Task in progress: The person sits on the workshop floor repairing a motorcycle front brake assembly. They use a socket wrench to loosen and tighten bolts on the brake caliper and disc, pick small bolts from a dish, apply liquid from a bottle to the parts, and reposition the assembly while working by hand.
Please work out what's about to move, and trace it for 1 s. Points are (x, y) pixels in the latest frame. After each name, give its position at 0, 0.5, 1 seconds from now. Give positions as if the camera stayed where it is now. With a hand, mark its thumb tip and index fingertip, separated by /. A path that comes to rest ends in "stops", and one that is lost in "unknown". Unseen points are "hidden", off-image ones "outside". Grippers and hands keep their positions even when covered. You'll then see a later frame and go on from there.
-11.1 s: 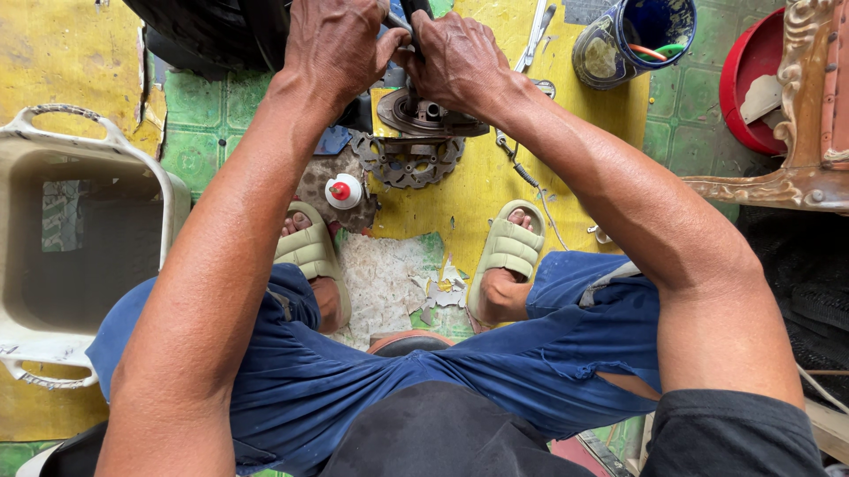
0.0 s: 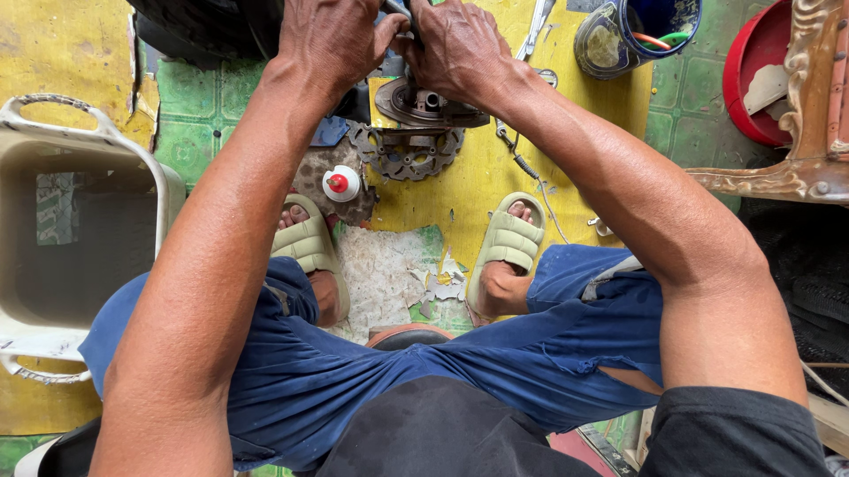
right hand: (401, 43)/(410, 8) (401, 42)/(409, 7) (409, 39)/(432, 41)

